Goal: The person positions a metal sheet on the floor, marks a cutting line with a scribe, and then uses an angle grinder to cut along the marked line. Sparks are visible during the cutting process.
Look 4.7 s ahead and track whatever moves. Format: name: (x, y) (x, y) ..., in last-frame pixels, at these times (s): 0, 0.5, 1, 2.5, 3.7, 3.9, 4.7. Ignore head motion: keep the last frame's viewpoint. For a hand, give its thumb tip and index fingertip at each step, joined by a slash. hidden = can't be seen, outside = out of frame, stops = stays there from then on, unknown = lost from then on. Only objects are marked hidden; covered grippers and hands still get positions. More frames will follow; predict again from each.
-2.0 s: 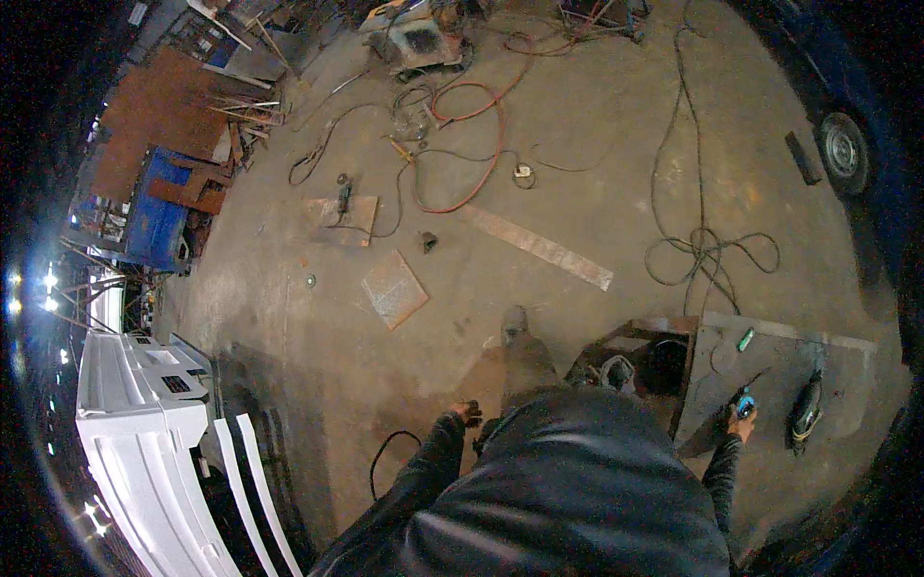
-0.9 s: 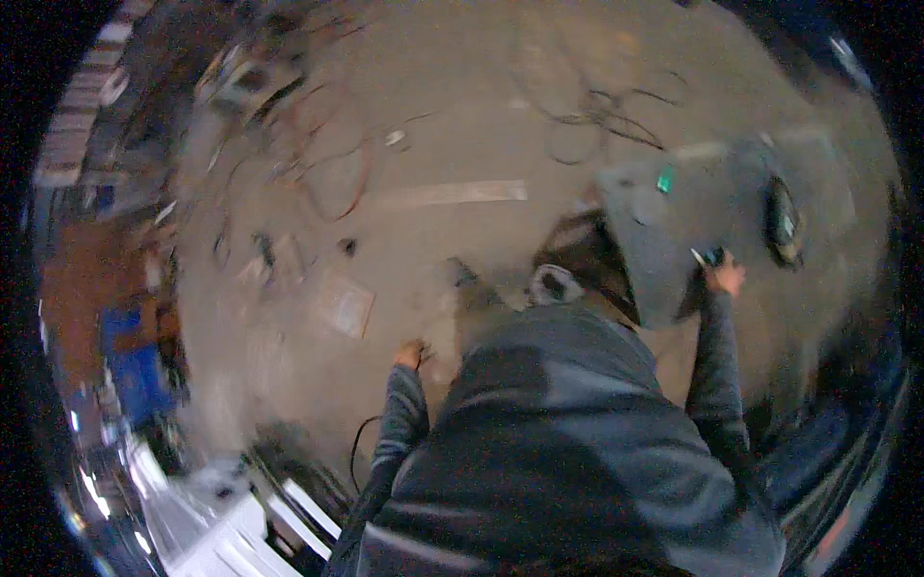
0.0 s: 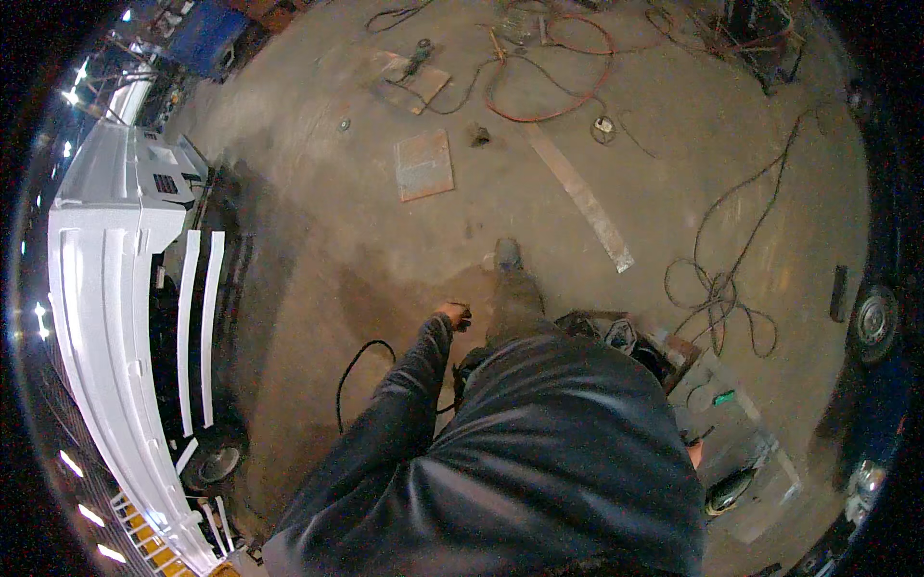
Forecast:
left hand: (469, 301)/(469, 311) (453, 263)/(461, 267) (411, 273)/(415, 274) (341, 298)/(346, 297) (348, 289)/(351, 285) (348, 295)/(350, 291) (327, 267)/(336, 266)
right hand: (686, 442)/(699, 435) (695, 363)/(704, 353) (656, 268)/(657, 259) (536, 212)/(536, 212) (533, 210)/(535, 211) (542, 234)/(546, 234) (498, 155)/(497, 158)

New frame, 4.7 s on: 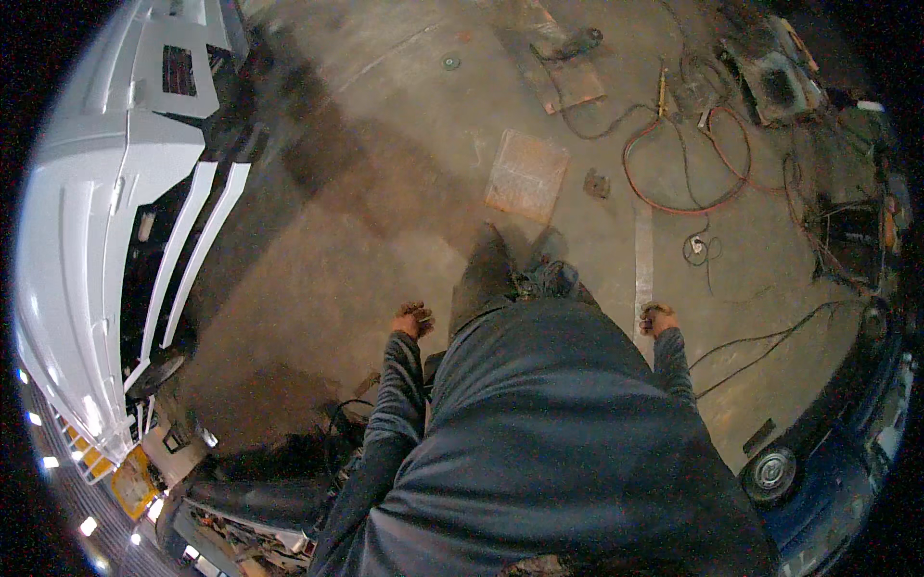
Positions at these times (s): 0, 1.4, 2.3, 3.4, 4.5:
left hand: (410, 301)/(420, 302) (383, 279)/(391, 279) (388, 288)/(394, 284) (391, 243)/(395, 241) (389, 326)/(392, 326)
right hand: (644, 305)/(642, 306) (622, 296)/(618, 296) (626, 298)/(622, 301) (585, 263)/(582, 266) (557, 328)/(559, 323)

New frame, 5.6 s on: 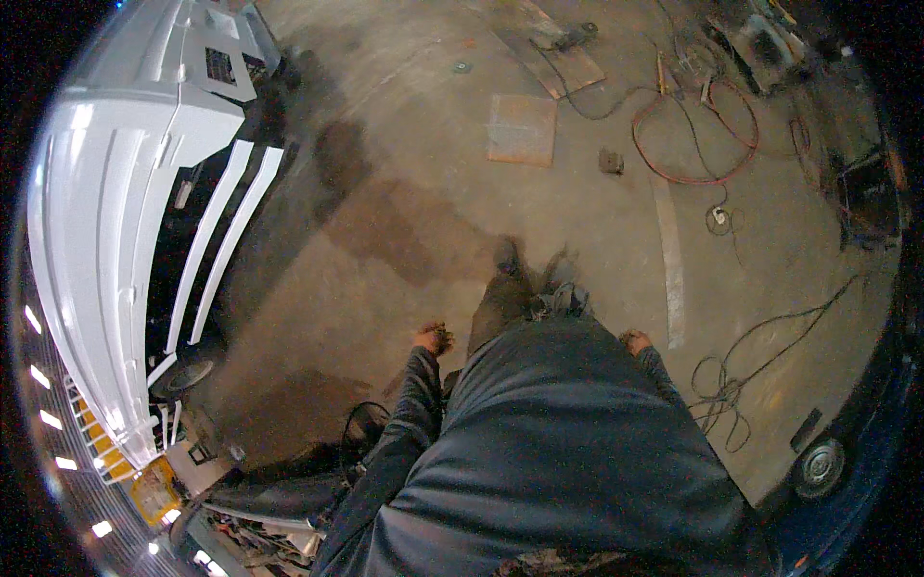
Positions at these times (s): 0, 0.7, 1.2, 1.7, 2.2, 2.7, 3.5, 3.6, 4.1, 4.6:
left hand: (432, 325)/(437, 324) (431, 305)/(436, 307) (424, 308)/(431, 314) (422, 290)/(423, 286) (421, 291)/(425, 290) (421, 277)/(426, 276) (441, 258)/(441, 255) (466, 232)/(461, 234) (481, 175)/(472, 173) (487, 164)/(484, 163)
right hand: (616, 335)/(613, 337) (619, 325)/(616, 324) (587, 329)/(590, 329) (569, 326)/(574, 321) (573, 312)/(583, 311) (581, 302)/(583, 297) (588, 252)/(592, 256) (590, 243)/(595, 244) (603, 235)/(606, 235) (622, 251)/(624, 251)

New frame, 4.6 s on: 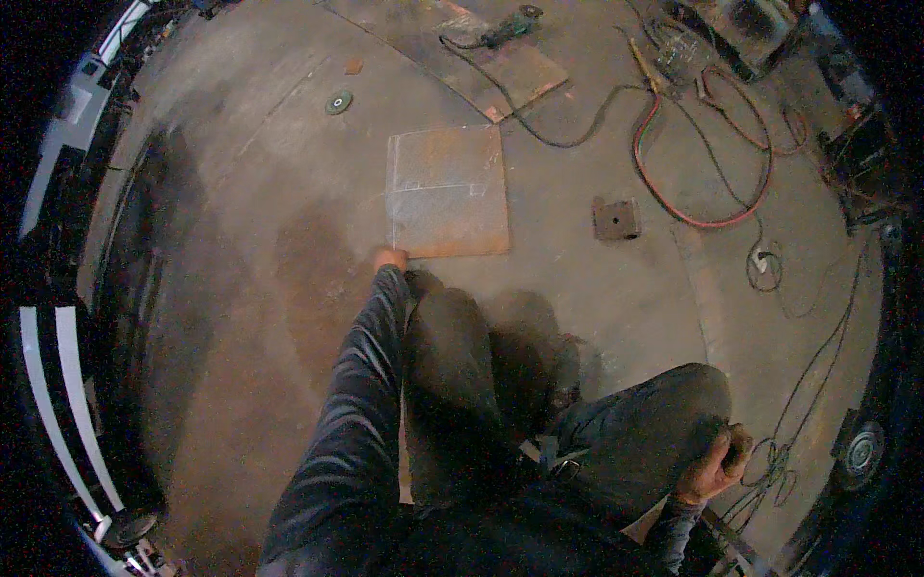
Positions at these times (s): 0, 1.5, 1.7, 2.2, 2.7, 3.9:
square rusty checker plate: (448, 190) (456, 233) stops
long metal strip: (705, 310) (705, 310) (705, 310) (705, 310) (704, 308) (654, 365)
left hand: (404, 258)/(400, 257) (427, 262)/(423, 253) (498, 273)/(493, 262) (509, 319)/(499, 308) (516, 313)/(508, 311) (549, 318)/(546, 295)
right hand: (721, 438)/(721, 431) (716, 439)/(719, 423) (745, 437)/(743, 419) (678, 315)/(672, 314) (690, 265)/(709, 253) (613, 344)/(626, 320)

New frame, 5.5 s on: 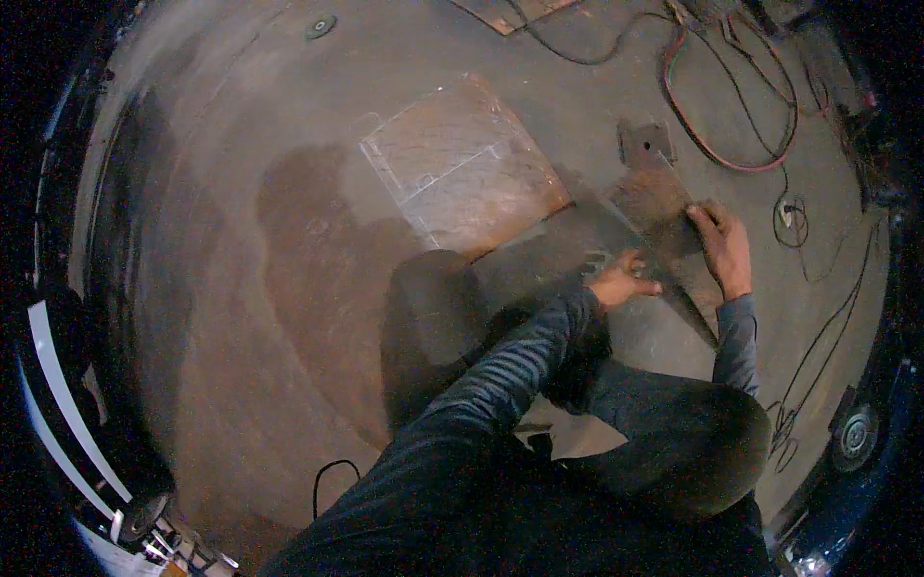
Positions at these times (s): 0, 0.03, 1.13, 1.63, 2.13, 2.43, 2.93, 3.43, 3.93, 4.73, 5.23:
square rusty checker plate: (465, 170) (465, 170) (465, 170) (465, 170) (465, 170) (465, 170) (465, 170) (465, 170) (465, 170) (477, 203) (472, 204)
long metal strip: (657, 231) (647, 225) (546, 232) (524, 234) (551, 240) (590, 236) (593, 213) (584, 203) (565, 196) (581, 210) (589, 193)
left hand: (655, 285)/(642, 259) (662, 285)/(652, 260) (591, 201)/(588, 206) (532, 198)/(530, 199) (509, 222)/(499, 220) (502, 174)/(494, 174) (490, 147)/(464, 140) (493, 182)/(463, 125) (471, 164)/(437, 114) (435, 162)/(397, 125) (484, 170)/(440, 114)
right hand: (694, 212)/(698, 217) (691, 202)/(694, 207) (658, 397)/(656, 399) (702, 281)/(705, 276) (659, 266)/(663, 265) (659, 284)/(659, 284) (632, 275)/(631, 279) (656, 290)/(659, 288) (639, 306)/(649, 301) stops

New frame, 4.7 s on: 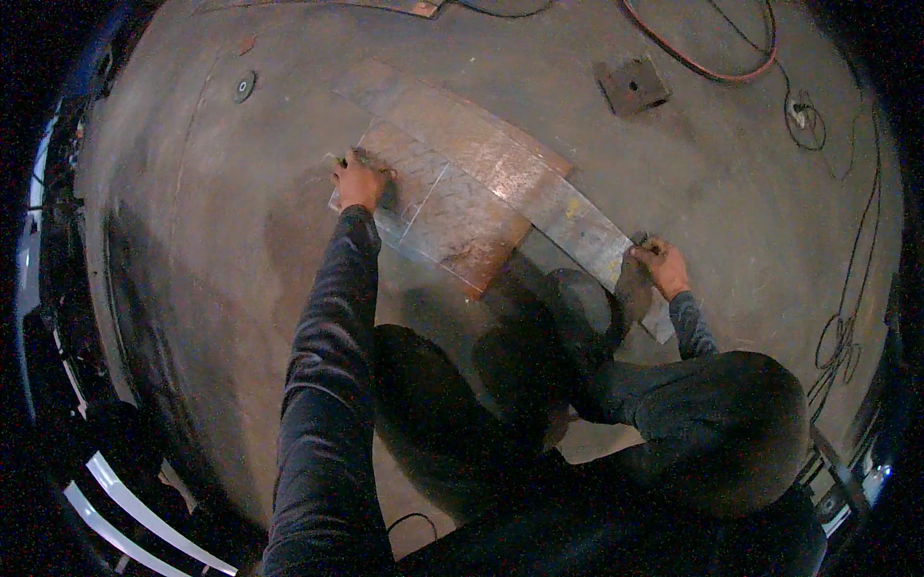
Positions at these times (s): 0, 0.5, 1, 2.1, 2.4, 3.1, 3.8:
long metal strip: (524, 180) (511, 180) (499, 177) (487, 161) (484, 161) (482, 170) (482, 161)
left hand: (396, 170)/(353, 147) (439, 164)/(383, 127) (436, 168)/(382, 129) (442, 169)/(383, 134) (441, 171)/(380, 137) unknown
right hand: (637, 252)/(645, 254) (634, 247)/(643, 248) (636, 245)/(643, 248) (638, 245)/(647, 245) (642, 236)/(653, 236) (641, 238)/(650, 244) (643, 238)/(649, 243)

